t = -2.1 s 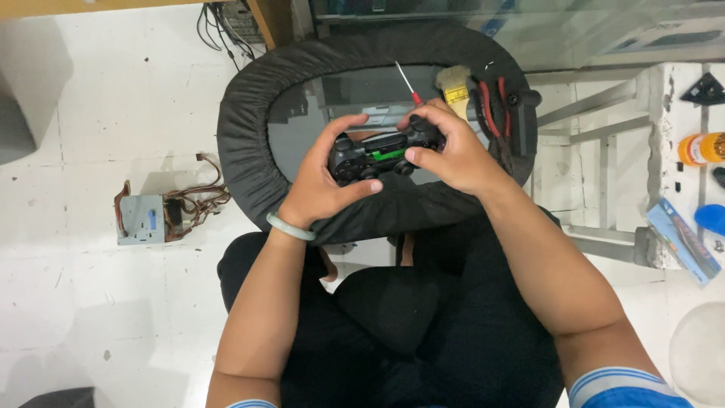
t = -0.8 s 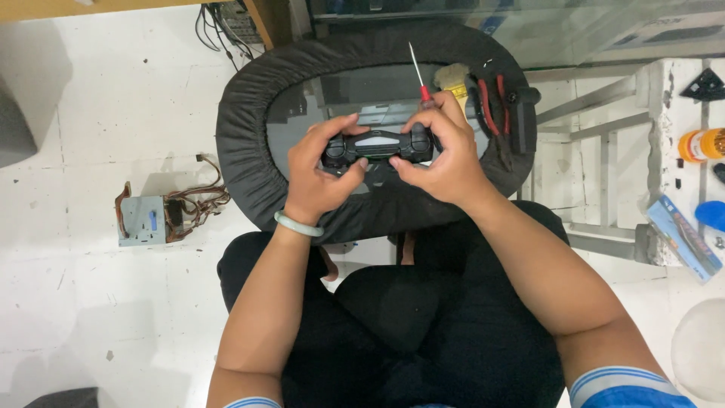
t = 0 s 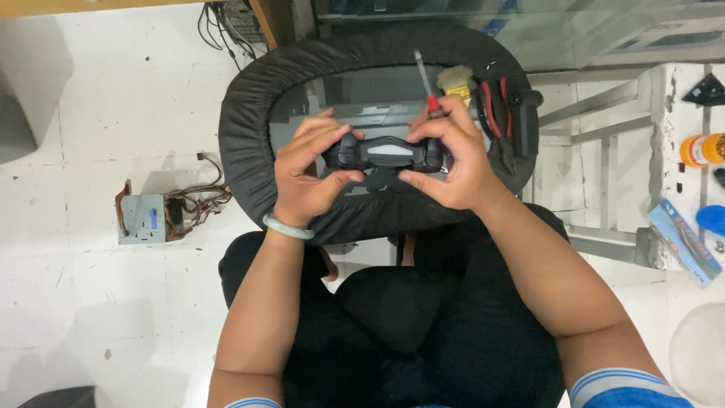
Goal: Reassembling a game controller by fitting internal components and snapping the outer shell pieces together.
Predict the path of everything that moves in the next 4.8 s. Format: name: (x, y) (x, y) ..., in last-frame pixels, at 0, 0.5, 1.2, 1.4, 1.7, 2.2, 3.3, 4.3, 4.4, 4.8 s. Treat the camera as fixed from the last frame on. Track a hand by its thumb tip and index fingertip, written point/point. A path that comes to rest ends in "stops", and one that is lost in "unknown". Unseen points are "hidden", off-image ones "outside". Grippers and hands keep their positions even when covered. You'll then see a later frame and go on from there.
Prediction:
black game controller: (386, 153) (385, 165) (364, 160) (364, 160) (364, 164) (363, 169) (374, 150) (387, 148) stops
red and black screwdriver: (433, 103) (407, 126) (370, 110) (369, 109) (369, 114) (361, 115) (400, 110) (446, 86) (451, 84) (456, 88)
left hand: (366, 175)/(350, 127) (377, 183)/(365, 137) (328, 127)/(337, 122) (334, 122)/(344, 110) (337, 123)/(344, 120) (330, 130)/(341, 126) (324, 121)/(335, 118) (303, 148)/(336, 108) (299, 143)/(342, 120) (306, 157)/(339, 110)
right hand: (401, 173)/(415, 137) (388, 179)/(392, 149) (369, 167)/(364, 143) (372, 166)/(366, 149) (378, 163)/(371, 155) (373, 164)/(367, 161) (409, 124)/(384, 125) (448, 119)/(423, 107) (453, 128)/(426, 107) (457, 133)/(427, 115)

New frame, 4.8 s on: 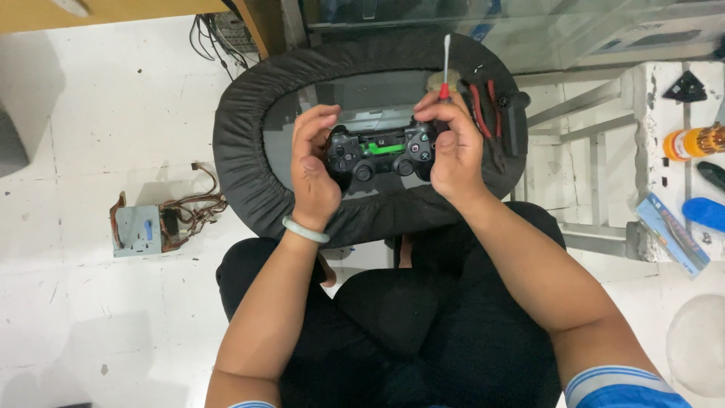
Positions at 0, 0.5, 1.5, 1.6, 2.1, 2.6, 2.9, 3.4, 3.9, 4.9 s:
black game controller: (382, 152) (382, 154) (380, 154) (382, 155) (376, 151) (382, 137) (373, 126) (363, 129) (370, 126) (379, 141)
red and black screwdriver: (444, 92) (450, 89) (435, 94) (436, 92) (436, 93) (450, 76) (417, 104) hidden hidden (395, 116)
left hand: (301, 163)/(332, 116) (304, 164)/(346, 123) (334, 157)/(329, 110) (336, 159)/(330, 109) (330, 147)/(321, 91) (335, 135)/(346, 110) (337, 132)/(315, 85) (328, 142)/(324, 90) (340, 134)/(333, 93) (376, 163)/(348, 99)
right hand: (447, 135)/(417, 119) (448, 136)/(424, 108) (409, 151)/(408, 117) (412, 150)/(409, 113) (431, 144)/(409, 112) (441, 109)/(424, 85) (411, 121)/(401, 117) (415, 116)/(409, 113) (403, 128)/(399, 74) (386, 171)/(412, 87)

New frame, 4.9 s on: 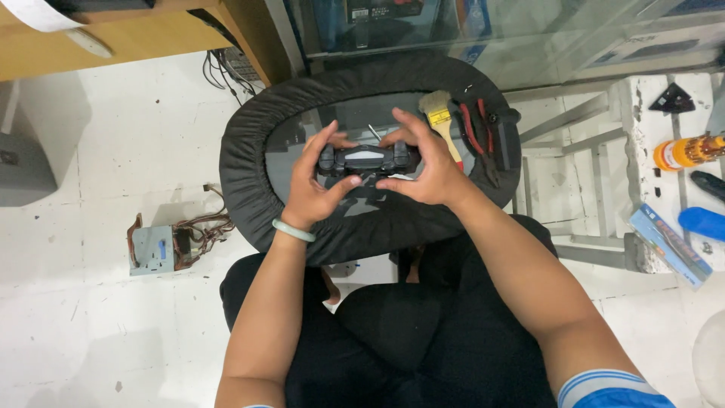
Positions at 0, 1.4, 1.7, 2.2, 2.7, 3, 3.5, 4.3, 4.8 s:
black game controller: (366, 160) (380, 134) (380, 145) (373, 152) (378, 155) (371, 156) (366, 160) stops
left hand: (364, 181)/(335, 123) (332, 152)/(347, 122) (339, 150)/(353, 130) (337, 174)/(334, 149) (356, 193)/(350, 142) (339, 173)/(342, 138) (329, 185)/(328, 134) (328, 179)/(324, 131) (330, 179)/(322, 132)
right hand: (374, 188)/(393, 109) (427, 118)/(423, 100) (411, 145)/(402, 101) (406, 153)/(402, 122) (414, 151)/(401, 111) (412, 158)/(392, 120) (406, 162)/(387, 126) stops

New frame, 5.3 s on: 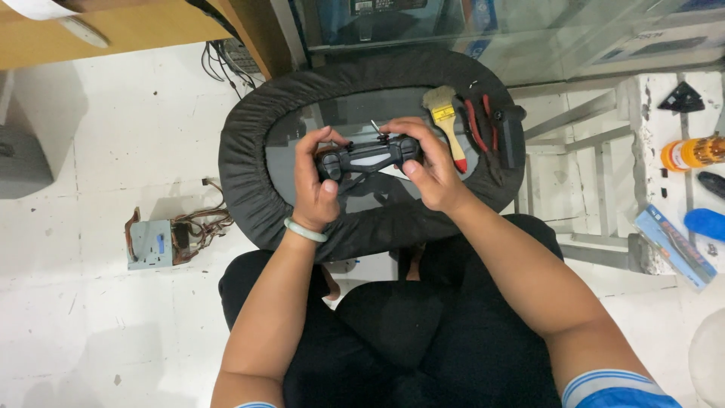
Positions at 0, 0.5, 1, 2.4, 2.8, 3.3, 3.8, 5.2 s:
left hand: (328, 182)/(325, 129) (324, 183)/(322, 129) (309, 196)/(316, 140) (328, 193)/(322, 144) (332, 203)/(321, 157) (335, 206)/(322, 167) (330, 181)/(318, 139) (293, 146)/(333, 130)
right hand: (408, 162)/(389, 128) (404, 164)/(389, 129) (388, 182)/(404, 142) (394, 168)/(408, 136) (395, 177)/(443, 121) (399, 179)/(433, 130) (392, 152)/(428, 116) (419, 125)/(402, 119)

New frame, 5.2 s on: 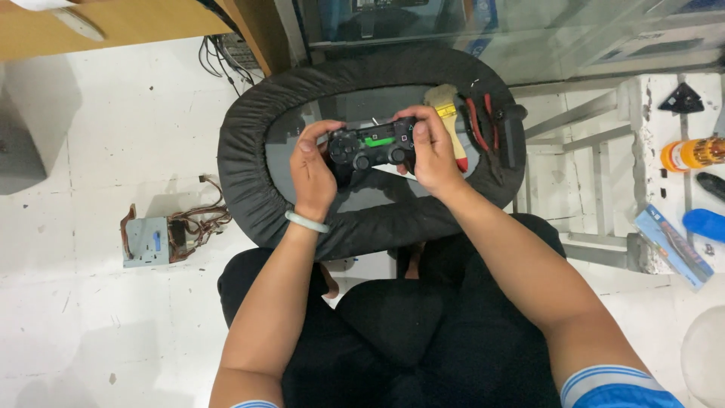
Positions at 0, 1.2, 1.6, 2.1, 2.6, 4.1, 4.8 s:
left hand: (296, 141)/(336, 126) (333, 134)/(333, 110) (358, 140)/(353, 133) (364, 142)/(356, 135) (363, 141)/(358, 134) (373, 172)/(350, 120) (361, 162)/(347, 122)
right hand: (423, 122)/(405, 116) (409, 116)/(399, 110) (394, 142)/(391, 115) (389, 149)/(389, 118) (393, 149)/(390, 117) (394, 175)/(396, 110) (398, 166)/(395, 115)

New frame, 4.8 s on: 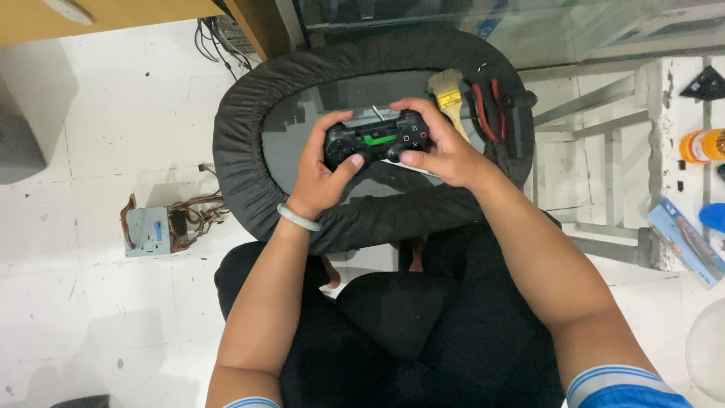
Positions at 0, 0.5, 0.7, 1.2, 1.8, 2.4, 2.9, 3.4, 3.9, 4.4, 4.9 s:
black game controller: (377, 141) (382, 144) (383, 143) (382, 143) (381, 142) (379, 144) (382, 140) (381, 141) (386, 160) (388, 150) (326, 96)
left hand: (358, 153)/(343, 110) (368, 175)/(348, 109) (352, 160)/(352, 108) (359, 165)/(350, 108) (368, 172)/(343, 104) (332, 153)/(348, 107) (376, 176)/(348, 103) (353, 144)/(352, 110) (386, 201)/(368, 113) (356, 168)/(360, 111) (296, 114)/(306, 92)
right hand: (398, 158)/(395, 103) (409, 163)/(397, 103) (422, 149)/(398, 101) (411, 154)/(395, 103) (398, 180)/(394, 104) (397, 182)/(394, 103) (426, 118)/(395, 99) (395, 177)/(394, 105) (423, 126)/(390, 115) (404, 175)/(400, 85) (414, 133)/(411, 116)

